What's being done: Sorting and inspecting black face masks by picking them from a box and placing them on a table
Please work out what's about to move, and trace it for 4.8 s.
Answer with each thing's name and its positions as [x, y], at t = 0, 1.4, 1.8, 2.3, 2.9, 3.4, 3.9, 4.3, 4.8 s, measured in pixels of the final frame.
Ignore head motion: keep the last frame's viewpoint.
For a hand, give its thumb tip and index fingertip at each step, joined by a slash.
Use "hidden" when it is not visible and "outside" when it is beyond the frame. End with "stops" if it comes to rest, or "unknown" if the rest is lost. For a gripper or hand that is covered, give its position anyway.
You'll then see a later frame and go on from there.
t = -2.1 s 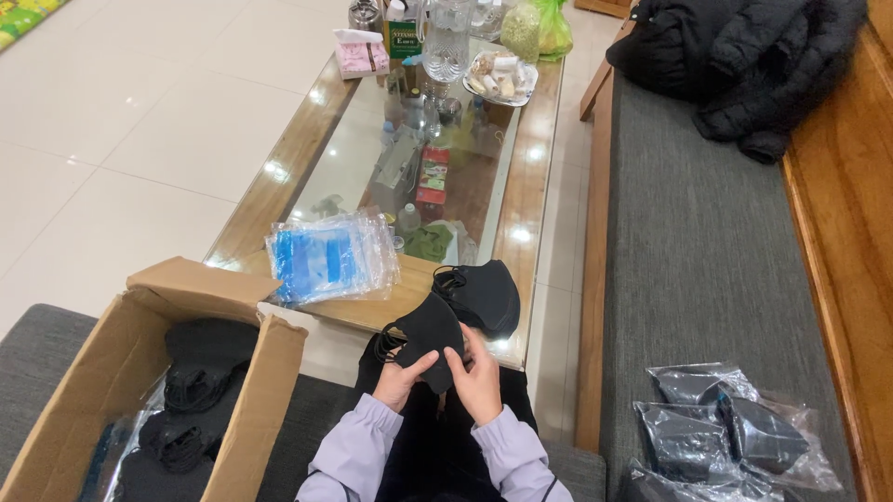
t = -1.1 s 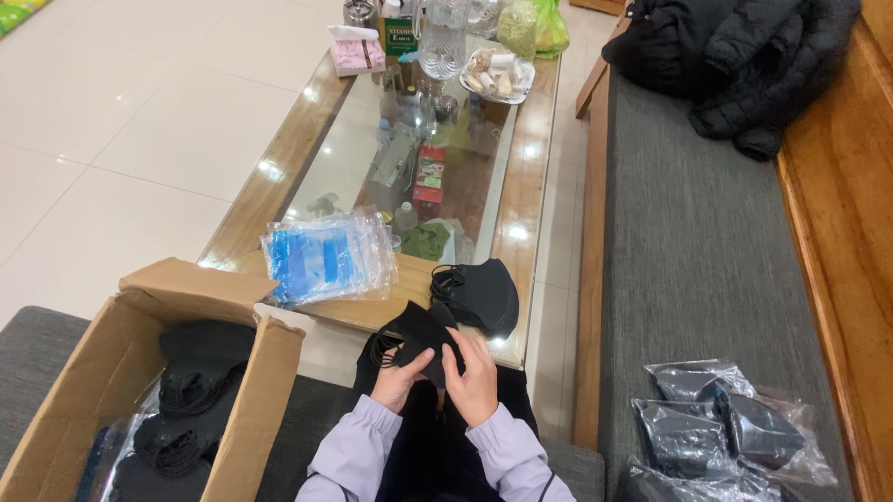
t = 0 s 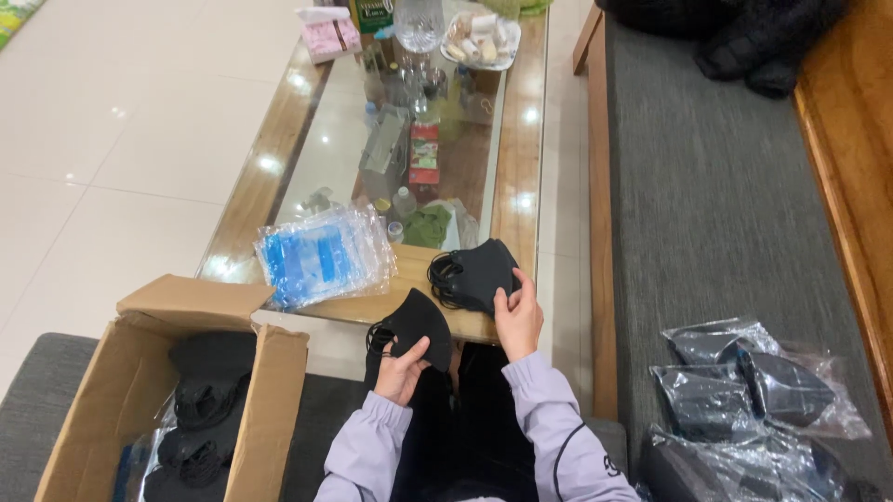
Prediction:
black face mask: hidden hidden hidden [434, 326] [441, 313] [480, 274] stops
left hand: [430, 336]/[422, 323] [424, 341]/[418, 320] [429, 344]/[426, 325] [433, 342]/[434, 334] [443, 342]/[427, 337] [426, 339]/[418, 327] [427, 337]/[415, 328] [421, 343]/[417, 326] [421, 352]/[417, 340]
right hand: [501, 292]/[514, 273] [485, 298]/[503, 273] [450, 331]/[447, 308] [446, 332]/[450, 334] [460, 316]/[469, 311] [499, 283]/[510, 272] [496, 286]/[514, 262] [492, 282]/[501, 257] [492, 282]/[502, 257]

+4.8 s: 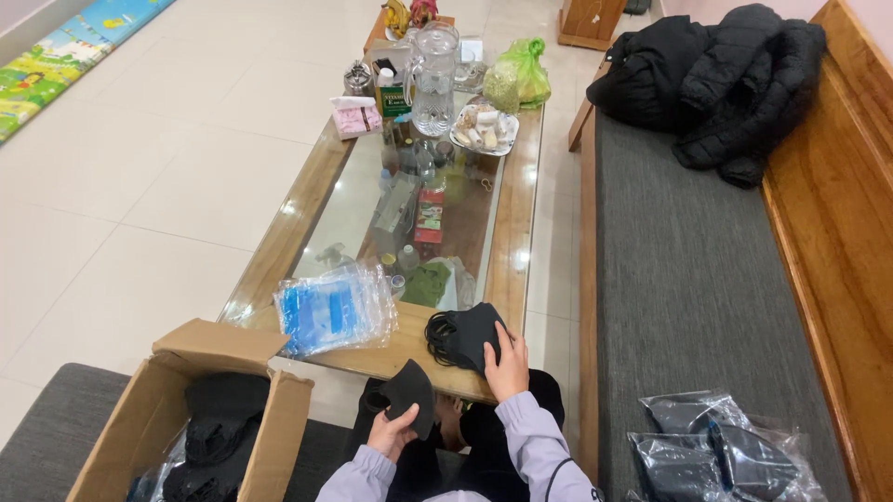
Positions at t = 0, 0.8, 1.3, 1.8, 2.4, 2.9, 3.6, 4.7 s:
small bunch of black face masks: [405, 395] [401, 391] [402, 392] [423, 375] [468, 327] hidden hidden hidden
left hand: [418, 406]/[415, 394] [411, 402]/[407, 390] [412, 402]/[410, 391] [430, 385]/[426, 387] [417, 401]/[412, 399] [420, 404]/[419, 403] [433, 373]/[420, 346] [452, 362]/[465, 335]
right hand: [487, 344]/[497, 321] [485, 343]/[495, 321] [485, 343]/[495, 321] [452, 369]/[451, 361] [480, 343]/[488, 335] [483, 350]/[511, 331] [470, 352]/[494, 333] [470, 367]/[473, 334]

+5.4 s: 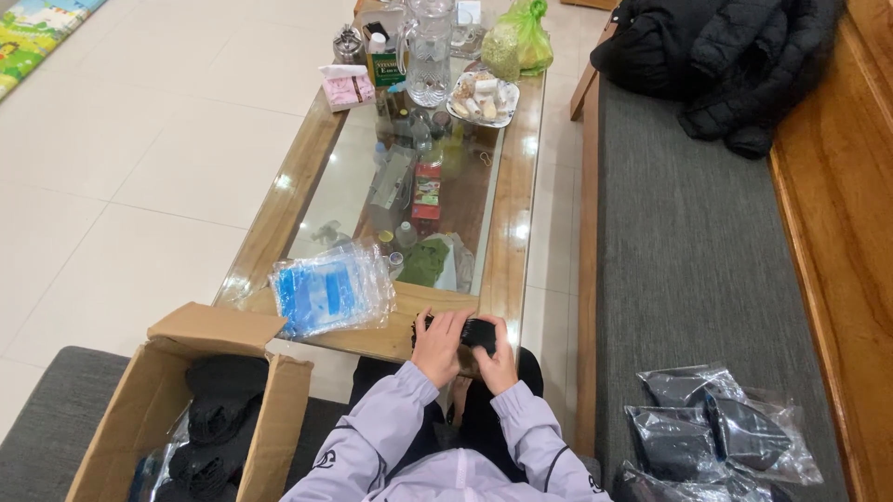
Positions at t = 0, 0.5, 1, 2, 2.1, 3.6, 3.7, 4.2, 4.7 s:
stack of black face masks: [469, 333] [468, 334] [469, 337] [448, 350] [449, 352] [461, 345] [465, 345] [462, 350] [504, 334]
clear plastic bag with blue print: hidden hidden hidden hidden hidden [326, 290] [326, 290] [330, 293] [411, 315]
left hand: [451, 349]/[472, 311] [451, 351]/[472, 313] [451, 350]/[474, 315] [443, 326]/[439, 315] [435, 324]/[441, 315] [396, 307]/[380, 288] [385, 305]/[358, 285] [337, 297]/[339, 294] [437, 343]/[434, 334]
right hand: [476, 346]/[478, 314] [476, 348]/[479, 319] [476, 348]/[479, 318] [461, 353]/[462, 326] [459, 353]/[460, 327] [470, 346]/[476, 335] [472, 346]/[479, 336] [468, 352]/[476, 335] [506, 339]/[519, 325]

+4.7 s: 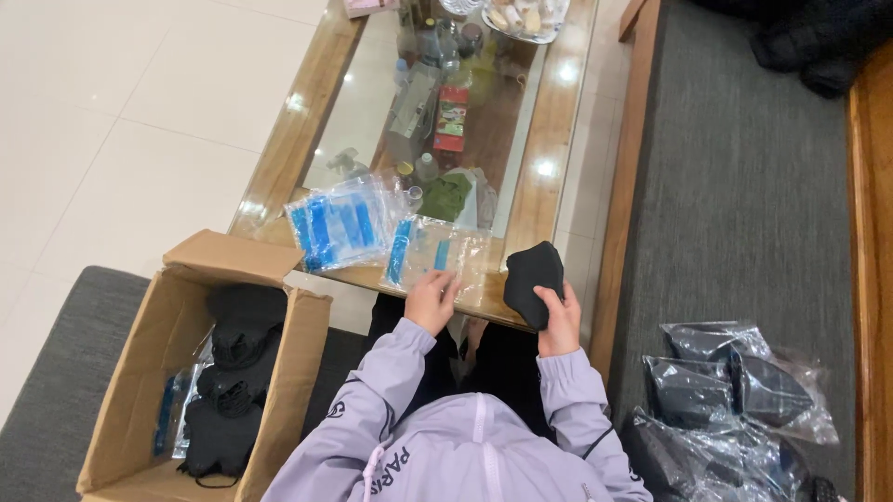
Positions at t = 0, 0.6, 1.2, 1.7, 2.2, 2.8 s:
stack of black face masks: [533, 282] [484, 279] [493, 270] [485, 282] [488, 269] [441, 271]
clear plastic bag with blue print: [434, 255] [435, 252] [470, 248] [467, 259] [487, 265] [456, 275]
left hand: [458, 284]/[456, 275] [448, 271]/[445, 270] [482, 293]/[488, 276] [469, 286]/[457, 261] [472, 304]/[461, 276] [432, 277]/[444, 266]
right hand: [533, 285]/[547, 272] [476, 280]/[492, 263] [488, 267]/[499, 254] [493, 290]/[502, 262] [506, 279]/[517, 260] [512, 288]/[550, 255]

